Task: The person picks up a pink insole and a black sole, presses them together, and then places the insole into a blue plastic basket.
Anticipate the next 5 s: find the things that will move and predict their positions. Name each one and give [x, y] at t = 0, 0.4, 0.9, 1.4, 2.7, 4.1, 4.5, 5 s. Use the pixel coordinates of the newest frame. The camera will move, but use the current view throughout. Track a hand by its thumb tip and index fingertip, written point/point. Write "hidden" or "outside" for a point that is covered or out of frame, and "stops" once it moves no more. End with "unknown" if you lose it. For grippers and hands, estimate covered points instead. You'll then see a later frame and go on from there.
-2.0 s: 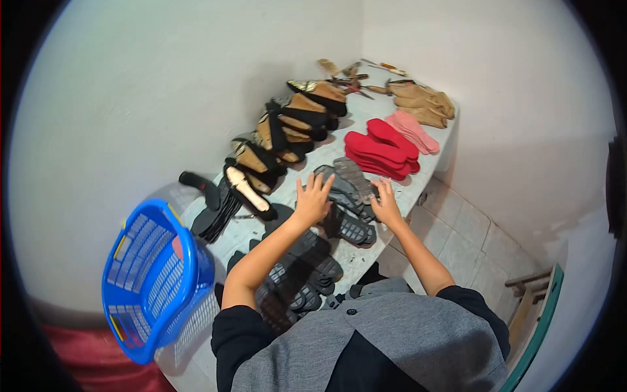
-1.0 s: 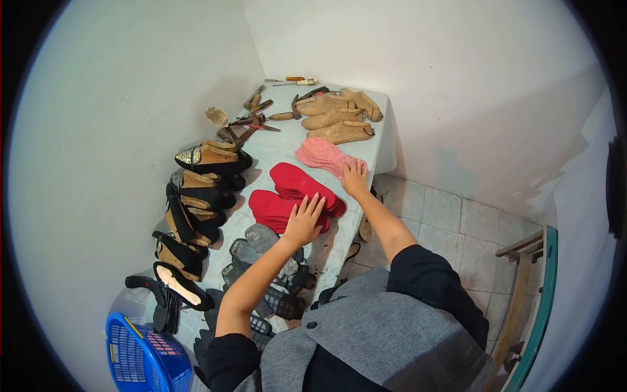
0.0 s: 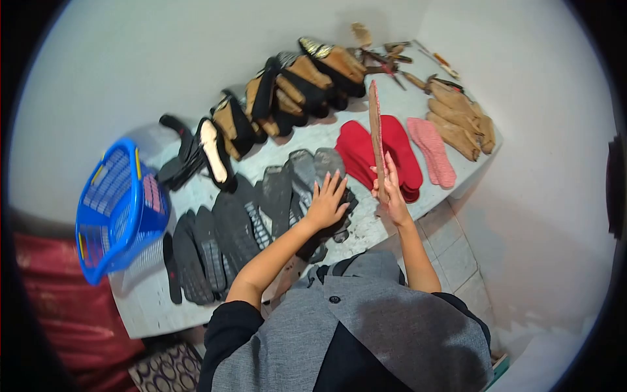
pink speckled insole: [376, 139] [345, 160] [365, 191] [361, 182] [311, 217] stops
black rubber sole: [333, 169] [333, 169] [335, 186] [344, 209] hidden hidden hidden hidden
left hand: [346, 206]/[345, 178] [322, 205]/[316, 183] [323, 152]/[319, 145] [320, 169]/[331, 168] [259, 210]/[288, 200] unknown
right hand: [385, 179]/[388, 155] [344, 197]/[348, 168] [358, 230]/[364, 194] [359, 225]/[368, 190] [350, 228]/[330, 212] [349, 233]/[332, 216] stops

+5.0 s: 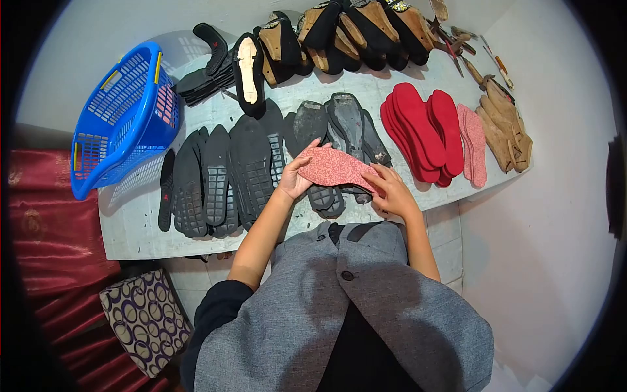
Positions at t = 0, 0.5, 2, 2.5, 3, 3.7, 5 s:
pink speckled insole: [342, 169] [341, 169] [332, 161] [330, 153] [328, 154] [377, 175] [379, 176]
black rubber sole: hidden hidden hidden [330, 172] [323, 171] [314, 168] [311, 168]
left hand: [309, 158]/[321, 140] [308, 155]/[320, 140] [284, 137]/[306, 136] [294, 155]/[296, 157] [279, 153]/[292, 158] [280, 154]/[293, 158] [288, 159]/[293, 162]
right hand: [377, 196]/[365, 174] [364, 195]/[363, 170] [374, 185]/[368, 165] [370, 177]/[369, 161] [327, 190]/[330, 154] [313, 189]/[310, 152] [306, 153]/[311, 120]

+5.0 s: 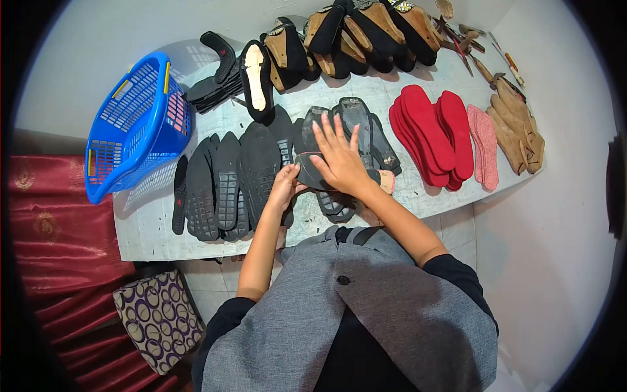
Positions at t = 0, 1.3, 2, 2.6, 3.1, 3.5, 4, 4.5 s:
pink speckled insole: [386, 181] [343, 191] [343, 191] [343, 190] [342, 191] [342, 191] [343, 191] [386, 182]
black rubber sole: [318, 174] [338, 175] [339, 175] [339, 175] [338, 175] [338, 175] [339, 175] [324, 174]
right hand: [312, 160]/[316, 127] [372, 194]/[380, 170] [375, 193]/[381, 171] [375, 195]/[380, 172] [374, 195]/[380, 171] [366, 192]/[376, 162] [353, 208]/[364, 176] [318, 195]/[313, 164]

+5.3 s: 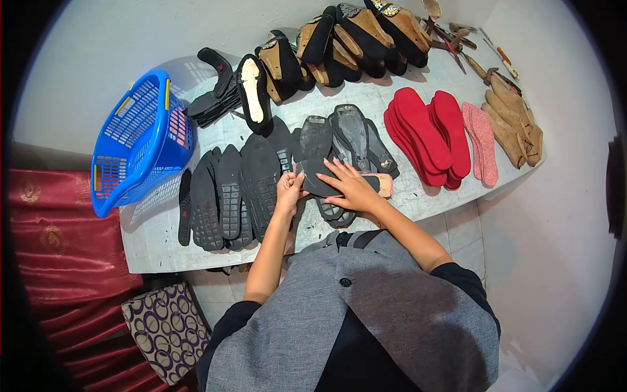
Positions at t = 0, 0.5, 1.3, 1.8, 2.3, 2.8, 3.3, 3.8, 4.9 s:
pink speckled insole: [385, 185] [339, 193] [337, 168] [332, 173] [336, 171] [332, 174] [335, 174] [328, 174] [326, 168]
left hand: [302, 172]/[301, 176] [306, 165]/[303, 166] [298, 167]/[295, 166] [294, 175]/[295, 175] [281, 171]/[293, 176] [293, 176]/[294, 178] [293, 176]/[294, 178] [293, 176]/[294, 178] [277, 163]/[283, 157]
right hand: [327, 203]/[319, 175] [364, 192]/[344, 173] [360, 175]/[355, 161] [354, 180]/[350, 158] [294, 200]/[287, 173] [331, 187]/[336, 154] [370, 163]/[388, 138] [340, 168]/[337, 151] [328, 155]/[323, 153]

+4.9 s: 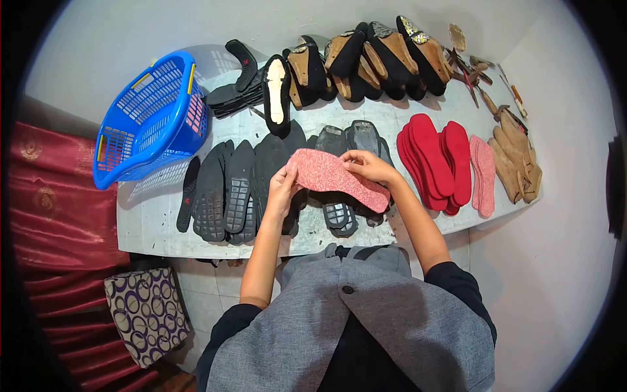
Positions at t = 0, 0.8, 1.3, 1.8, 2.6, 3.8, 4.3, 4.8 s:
pink speckled insole: [339, 178] [190, 183] [135, 159] [170, 101] [195, 122] stops
blue plastic basket: [153, 122] [153, 122] [153, 122] [156, 123] [164, 129] stops
left hand: [294, 166]/[300, 162] [190, 195]/[168, 172] [132, 170]/[120, 150] [167, 105]/[159, 93] [191, 124]/[184, 109] stops
right hand: [343, 166]/[338, 164] [202, 172]/[204, 168] [151, 153]/[153, 142] [163, 144]/[164, 129] [172, 149]/[170, 136] [174, 151]/[172, 138] [180, 157]/[176, 146] [176, 161]/[167, 153]

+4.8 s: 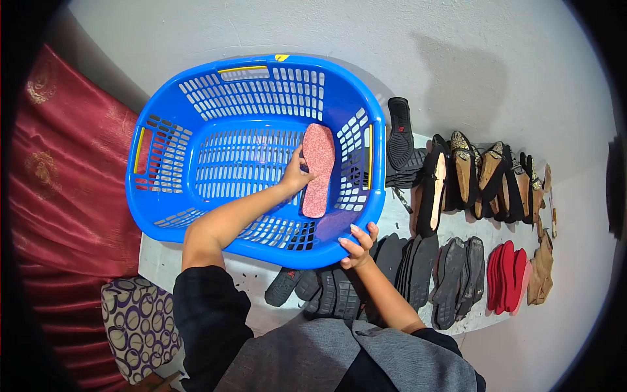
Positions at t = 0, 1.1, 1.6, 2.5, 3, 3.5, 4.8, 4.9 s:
pink speckled insole: [317, 170] [317, 171] [317, 171] [357, 216] hidden hidden hidden hidden
blue plastic basket: [256, 163] [253, 162] [254, 161] [251, 145] stops
pink speckled insole: [524, 283] [524, 283] [524, 283] [524, 283] [524, 283] [524, 283] [508, 285] [496, 284]
left hand: [316, 176]/[300, 145] [317, 176]/[299, 147] [319, 178]/[300, 150] [451, 258]/[475, 231] [498, 320]/[518, 312] [507, 316]/[519, 306] [480, 287]/[486, 273] [472, 281]/[475, 266]
right hand: [338, 258]/[341, 256] [343, 256]/[338, 235] [342, 257]/[337, 235] [442, 288]/[454, 276] [503, 331]/[509, 328] [515, 306]/[520, 303] [498, 310]/[507, 299] [486, 309]/[498, 297]

